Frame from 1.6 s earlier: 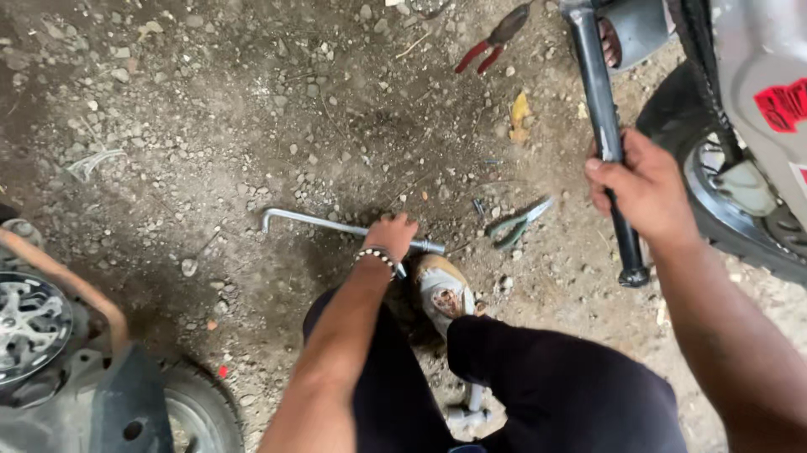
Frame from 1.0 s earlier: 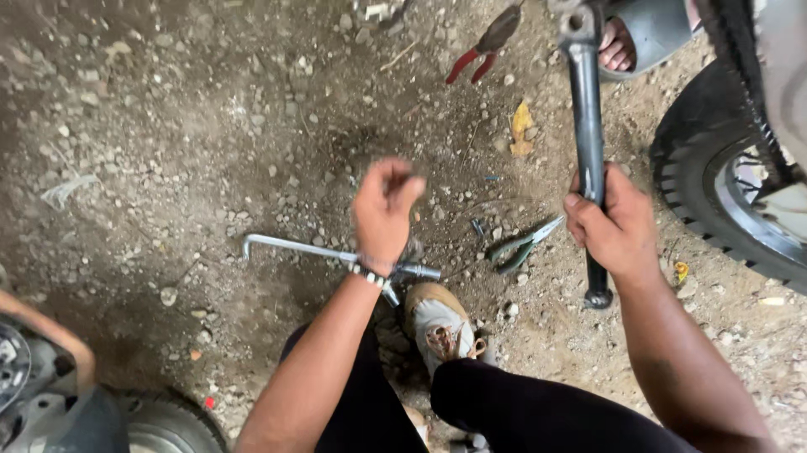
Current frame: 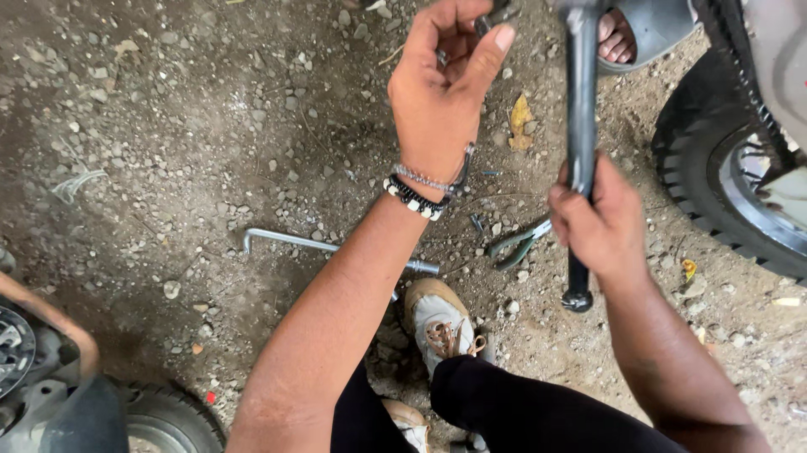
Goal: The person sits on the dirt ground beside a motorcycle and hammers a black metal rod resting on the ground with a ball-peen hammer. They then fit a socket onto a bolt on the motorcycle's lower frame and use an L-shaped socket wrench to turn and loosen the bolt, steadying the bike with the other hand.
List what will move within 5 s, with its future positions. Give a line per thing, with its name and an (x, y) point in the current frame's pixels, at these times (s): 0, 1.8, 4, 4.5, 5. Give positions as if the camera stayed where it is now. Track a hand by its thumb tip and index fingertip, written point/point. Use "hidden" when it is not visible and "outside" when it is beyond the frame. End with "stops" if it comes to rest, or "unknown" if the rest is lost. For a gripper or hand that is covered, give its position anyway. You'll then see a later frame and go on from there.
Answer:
black metal kickstand rod: (581, 145) (566, 130) (556, 127) (559, 125) (578, 116)
right hand: (558, 190)/(565, 188) (547, 172)/(559, 173) (541, 169)/(563, 157) (539, 166)/(556, 163) (566, 178)/(578, 174)

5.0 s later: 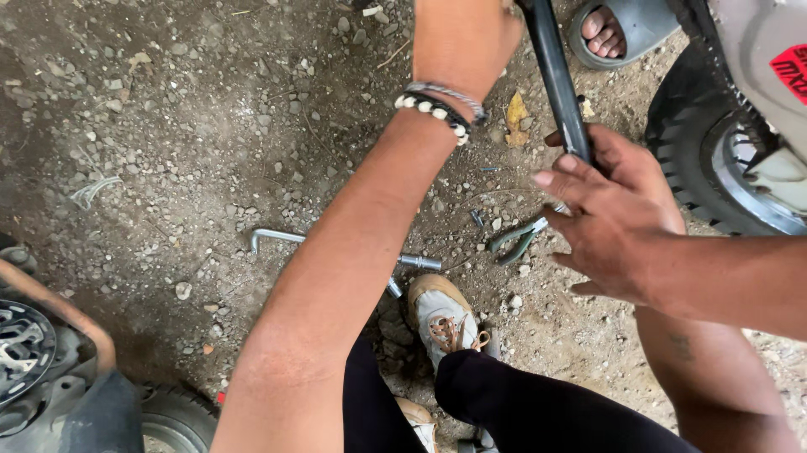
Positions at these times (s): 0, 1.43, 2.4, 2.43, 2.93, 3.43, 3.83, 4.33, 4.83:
black metal kickstand rod: (566, 107) (688, 16) stops
L-shaped silver wrench handle: (290, 237) (290, 237) (290, 237) (290, 237) (290, 237) (290, 237) (318, 242) (364, 147) (320, 58)
silver deep socket: (426, 263) (426, 263) (426, 263) (426, 263) (426, 263) (424, 264) (423, 251) (451, 58) outside
left hand: (506, 5)/(502, 3) outside outside outside outside unknown
right hand: (557, 166)/(568, 163) (514, 242)/(502, 248) (485, 266)/(480, 266) (484, 266)/(479, 266) (481, 268)/(476, 265) (427, 267)/(430, 247) (428, 261)/(433, 240) (459, 97)/(436, 107) (511, 33)/(477, 50)

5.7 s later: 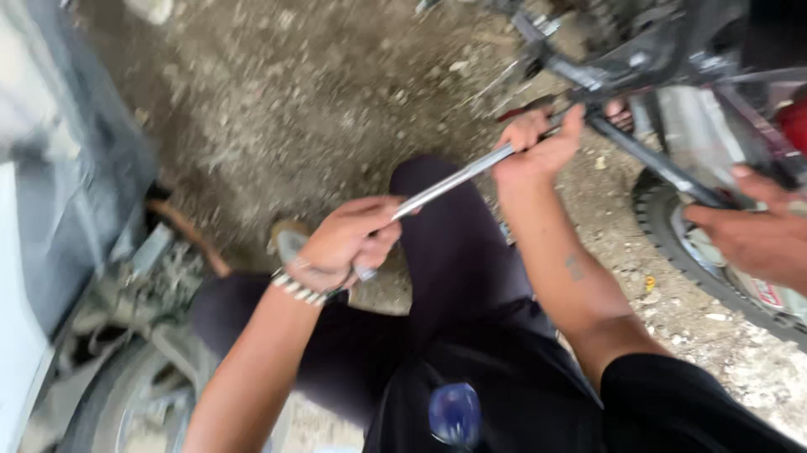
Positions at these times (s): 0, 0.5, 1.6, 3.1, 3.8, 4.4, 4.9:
L-shaped silver wrench handle: (448, 184) (440, 183) (436, 161) (433, 165) (443, 189) (461, 194) (458, 197)
left hand: (397, 206)/(419, 207) (414, 205)/(415, 178) (318, 150)/(338, 149) (305, 154)/(338, 172) (379, 196)/(376, 208) (427, 235)/(411, 239) (436, 240)/(414, 237)
right hand: (580, 104)/(550, 111) (454, 193)/(453, 159) (373, 184)/(382, 175) (367, 193)/(369, 176) (556, 112)/(536, 127) (569, 81)/(559, 117) (551, 77)/(551, 100)

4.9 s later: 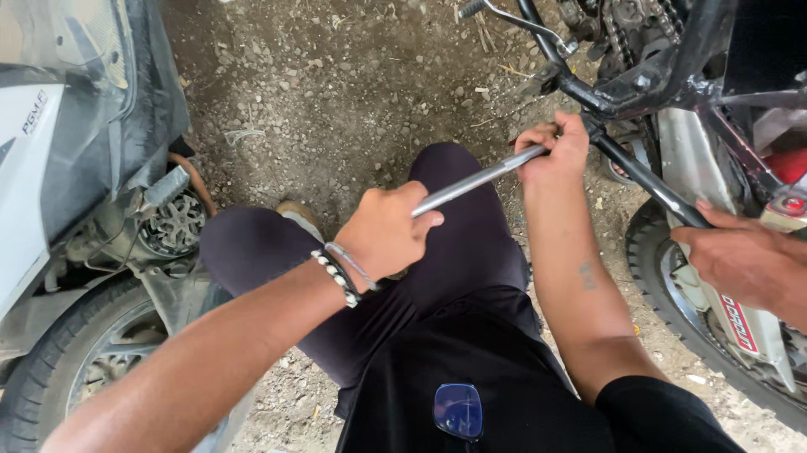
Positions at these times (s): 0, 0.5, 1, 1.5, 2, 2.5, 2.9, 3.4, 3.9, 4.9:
L-shaped silver wrench handle: (464, 185) (481, 200) (482, 193) (452, 200) (463, 168) (475, 192) (456, 189) (469, 195) (456, 196) (456, 168)
silver deep socket: hidden hidden hidden (560, 139) (567, 136) (575, 132) (580, 130) hidden hidden hidden
left hand: (437, 220)/(418, 214) (452, 226)/(425, 257) (448, 230)/(425, 236) (398, 228)/(380, 250) (417, 179)/(407, 207) (436, 232)/(413, 232) (404, 215)/(392, 243) (417, 229)/(401, 225) (419, 221)/(398, 247) (408, 211)/(374, 203)
right hand: (563, 108)/(561, 128) (561, 104)/(569, 134) (568, 107)/(569, 125) (542, 131)/(536, 139) (572, 115)/(563, 120) (572, 119)/(568, 145) (555, 115)/(552, 135) (579, 125)/(571, 143) (554, 118)/(553, 130) (540, 113)/(551, 130)

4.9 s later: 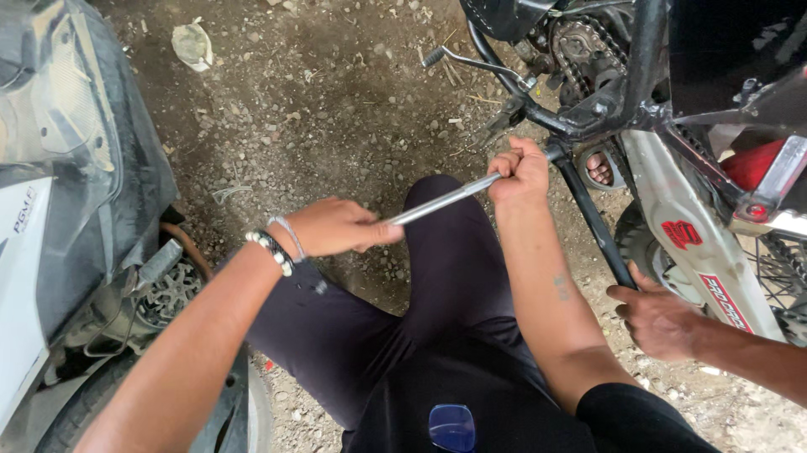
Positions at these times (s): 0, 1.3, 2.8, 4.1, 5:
L-shaped silver wrench handle: (441, 201) (439, 209) (468, 263) (457, 276) (389, 339)
silver deep socket: hidden hidden (546, 167) (545, 176) (441, 198)
left hand: (401, 253)/(367, 249) (387, 206)/(367, 229) (457, 277)/(453, 300) (534, 212)/(519, 229) (444, 182)/(447, 201)
right hand: (512, 137)/(526, 152) (522, 144)/(534, 157) (506, 208)/(503, 198) (388, 318)/(382, 342) (370, 451)/(390, 446)

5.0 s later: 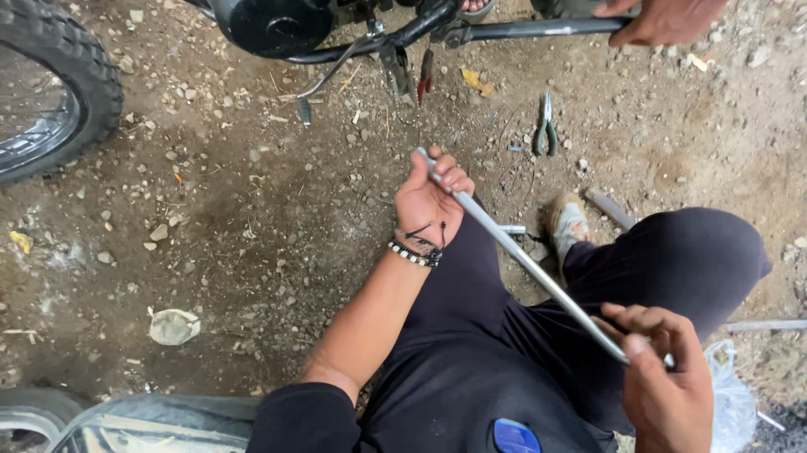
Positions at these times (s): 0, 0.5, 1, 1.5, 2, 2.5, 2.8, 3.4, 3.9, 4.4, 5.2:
L-shaped silver wrench handle: (542, 277) (497, 276) (524, 315) (508, 280) (507, 267) (527, 233) (544, 190) (562, 197) (581, 180) (524, 210) (522, 251)
silver deep socket: (430, 164) (444, 184) (458, 205) (471, 226) (473, 224) (498, 233) (461, 213) (462, 205) (463, 210) (470, 214) (456, 203)
left hand: (411, 153)/(431, 159) (369, 148)/(373, 186) (175, 133)/(215, 179) (453, 211)/(477, 220) (469, 222)/(487, 223) (497, 236)/(512, 240) (444, 205)/(472, 211) (448, 204)/(473, 203) (450, 203)/(475, 210) (484, 216)/(488, 218) (465, 197)/(471, 176)
right hand: (646, 344)/(648, 324) (521, 308)/(504, 316) (560, 353)/(568, 364) (517, 258)/(506, 256) (522, 243)/(508, 241) (523, 231)/(517, 232) (541, 208)/(533, 221) (551, 207)/(536, 217) (558, 203)/(537, 213) (520, 224)/(503, 236) (520, 269)/(516, 251)

